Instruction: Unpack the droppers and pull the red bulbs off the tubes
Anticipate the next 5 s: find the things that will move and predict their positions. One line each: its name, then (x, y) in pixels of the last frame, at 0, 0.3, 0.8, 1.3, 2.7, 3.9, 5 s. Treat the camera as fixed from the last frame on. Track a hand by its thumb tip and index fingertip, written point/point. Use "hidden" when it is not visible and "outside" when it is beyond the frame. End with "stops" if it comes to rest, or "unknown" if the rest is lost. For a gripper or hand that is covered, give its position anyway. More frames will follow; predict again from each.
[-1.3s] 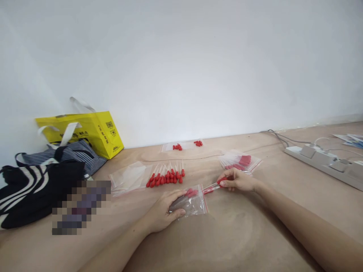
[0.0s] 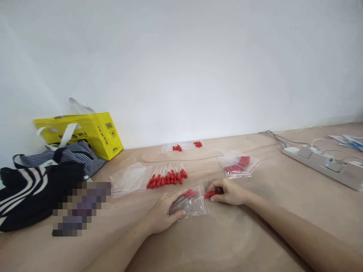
clear zip bag: (187, 202) (186, 201) (188, 203) (189, 203) (180, 215) (130, 179) (131, 180)
clear zip bag: (239, 162) (239, 162) (239, 162) (239, 162) (239, 162) (236, 162) (186, 204)
bunch of red-bulb droppers: (187, 197) (190, 197) (193, 203) (205, 197) (187, 171) (190, 173) (190, 173)
left hand: (184, 213)/(188, 191) (184, 212)/(188, 191) (185, 215)/(187, 191) (186, 215)/(187, 193) (172, 210)/(170, 206) (141, 184)/(141, 178) (185, 207)/(185, 186)
right hand: (212, 202)/(211, 197) (197, 201)/(192, 196) (197, 217)/(193, 204) (213, 204)/(206, 194) (189, 170)/(190, 170) (241, 164)/(238, 167) (201, 190)/(206, 198)

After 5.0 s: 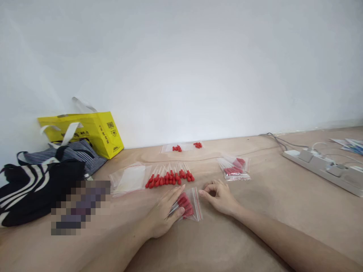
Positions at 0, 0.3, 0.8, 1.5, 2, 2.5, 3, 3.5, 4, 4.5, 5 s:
left hand: (182, 208)/(183, 187) (184, 213)/(185, 190) (190, 198)/(201, 195) (191, 196)/(194, 202) (190, 199)/(193, 206) (187, 201)/(190, 181) (188, 219)/(193, 192) (187, 216)/(192, 189) (191, 216)/(190, 187) (189, 218)/(191, 192) (187, 216)/(188, 188)
right hand: (199, 191)/(204, 199) (196, 202)/(198, 208) (192, 205)/(198, 210) (196, 195)/(199, 208) (197, 199)/(197, 207) (199, 196)/(197, 193) (195, 208)/(187, 193) (197, 213)/(189, 192) (193, 219)/(192, 198) (198, 219)/(196, 199) (192, 212)/(192, 198)

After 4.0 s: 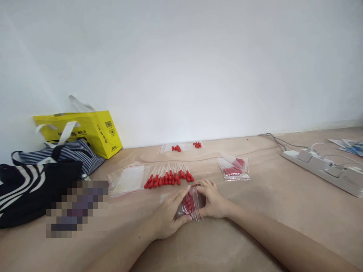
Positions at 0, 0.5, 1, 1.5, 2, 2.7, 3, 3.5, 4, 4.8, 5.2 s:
bunch of red-bulb droppers: hidden hidden (188, 200) (189, 199) (206, 195) (216, 181) (209, 171) (193, 173) stops
bunch of red-bulb droppers: hidden hidden hidden hidden (183, 200) (183, 200) (183, 200) (183, 200) (183, 200) (191, 205) (203, 197)
left hand: (190, 217)/(190, 187) (188, 219)/(190, 192) (186, 217)/(187, 188) (187, 216)/(188, 189) (185, 214)/(186, 189) (183, 214)/(185, 190) (184, 214)/(185, 190) (183, 214)/(184, 191) (186, 211)/(187, 190) (186, 214)/(188, 193) (183, 213)/(185, 193)
right hand: (192, 220)/(191, 199) (197, 220)/(195, 200) (191, 213)/(191, 199) (195, 214)/(197, 202) (213, 200)/(210, 196) (223, 185)/(221, 183) (211, 175)/(211, 175) (197, 169)/(198, 178) (197, 202)/(197, 204) (196, 213)/(195, 206) (212, 206)/(209, 195)

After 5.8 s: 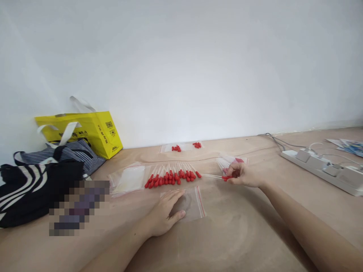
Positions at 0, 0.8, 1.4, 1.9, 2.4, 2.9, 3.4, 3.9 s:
clear zip bag: (187, 205) (181, 212) (130, 178) (131, 178) (130, 182) stops
clear zip bag: (230, 167) (230, 167) (230, 167) (230, 167) (231, 171) (205, 179) (180, 203) (181, 207)
bunch of red-bulb droppers: (220, 177) (200, 174) stops
left hand: (183, 213)/(185, 193) (174, 202)/(171, 202) (124, 175)/(119, 174) (137, 180)/(137, 175) (171, 192)/(173, 186) (170, 191)/(175, 180) (186, 212)/(190, 194) (182, 197)/(188, 190)
right hand: (228, 183)/(230, 180) (199, 174)/(200, 175) (200, 174)/(202, 172) (219, 172)/(219, 174) (230, 172)/(237, 171) (214, 175)/(212, 174) (195, 195)/(194, 185) (191, 203)/(193, 186)

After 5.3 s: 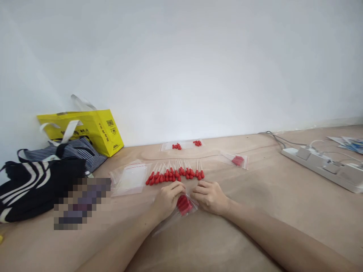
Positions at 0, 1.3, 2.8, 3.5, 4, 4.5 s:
clear zip bag: (179, 207) (183, 200) (186, 198) stops
bunch of red-bulb droppers: hidden (187, 201) (201, 190) (219, 172) (209, 166) (206, 172)
left hand: (181, 192)/(186, 197) (187, 212)/(187, 188) (187, 209)/(188, 189) (185, 209)/(188, 190) (186, 208)/(188, 190) (184, 208)/(185, 190)
right hand: (194, 196)/(192, 199) (201, 197)/(198, 202) (208, 195)/(207, 190) (225, 171)/(226, 170) (208, 170)/(208, 168) (207, 168)/(209, 169)

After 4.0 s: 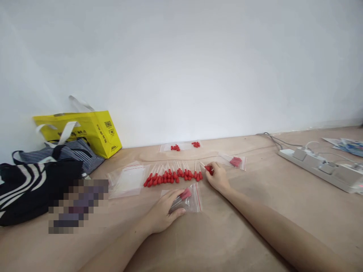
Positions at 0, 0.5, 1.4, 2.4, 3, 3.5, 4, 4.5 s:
clear zip bag: (184, 199) (186, 201) (185, 200) (187, 200) (185, 202) (179, 203) (154, 189) (134, 176)
bunch of red-bulb droppers: (181, 198) (181, 198) (185, 203) (198, 199) (213, 157) (197, 171) (208, 173) (208, 173)
left hand: (184, 210)/(186, 192) (182, 210)/(183, 191) (184, 210)/(187, 194) (186, 212)/(185, 193) (175, 197)/(178, 192) (171, 194)/(166, 200) unknown
right hand: (206, 171)/(206, 169) (205, 169)/(207, 170) (190, 206)/(195, 198) (202, 209)/(203, 204) (215, 159)/(215, 158) (193, 172)/(193, 173) (221, 157)/(222, 157) (236, 158)/(239, 163)

